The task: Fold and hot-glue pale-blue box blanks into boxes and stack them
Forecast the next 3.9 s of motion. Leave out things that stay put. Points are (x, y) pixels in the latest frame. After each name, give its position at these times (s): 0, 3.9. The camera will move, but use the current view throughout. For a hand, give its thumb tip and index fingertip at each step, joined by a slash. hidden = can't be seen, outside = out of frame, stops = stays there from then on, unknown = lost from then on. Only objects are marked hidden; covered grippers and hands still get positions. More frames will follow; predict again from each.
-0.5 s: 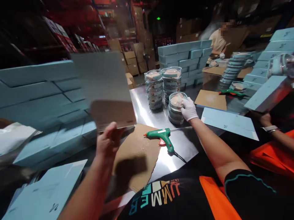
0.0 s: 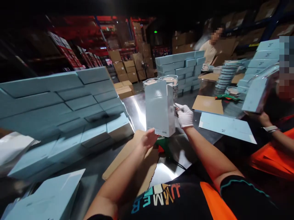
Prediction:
pale-blue cardboard box: (159, 110) (133, 153)
left hand: (155, 127)/(160, 125) (124, 164)/(124, 155)
right hand: (175, 106)/(175, 107) (141, 141)/(138, 137)

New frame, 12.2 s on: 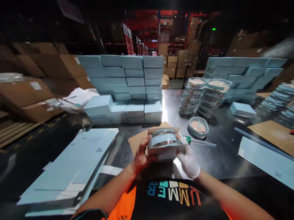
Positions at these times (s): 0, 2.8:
pale-blue cardboard box: (164, 150) (161, 144)
right hand: (174, 149)/(172, 134) (176, 130)/(175, 126)

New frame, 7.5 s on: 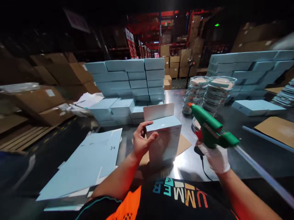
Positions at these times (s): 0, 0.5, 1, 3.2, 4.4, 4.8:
pale-blue cardboard box: (164, 138) (164, 134) (166, 142) (171, 148) (166, 141) (166, 138)
green hot glue gun: (210, 127) (182, 133) (189, 145) (192, 155) (206, 133) (196, 138)
round glass lid with tan label: (197, 125) (197, 125) (197, 125) (171, 140) hidden hidden
left hand: (158, 132)/(152, 124) (166, 137)/(159, 128) (158, 132)/(153, 124) (164, 159)/(157, 140) (162, 139)/(155, 132) (164, 142)/(156, 134)
right hand: (198, 140)/(202, 132) (178, 138)/(179, 138) (194, 133)/(191, 141) unknown

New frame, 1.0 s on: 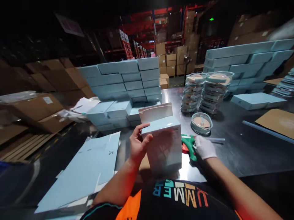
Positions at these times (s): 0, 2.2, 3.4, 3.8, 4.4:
pale-blue cardboard box: (163, 143) (170, 148) (164, 141) (163, 138) (163, 142)
green hot glue gun: (188, 144) (192, 154) (204, 130) (195, 136) (186, 142)
round glass lid with tan label: (201, 123) (169, 140) hidden hidden hidden
left hand: (153, 134)/(149, 126) (163, 160)/(155, 140) (159, 140)/(152, 132) (162, 143)/(154, 135) (155, 142)/(151, 134)

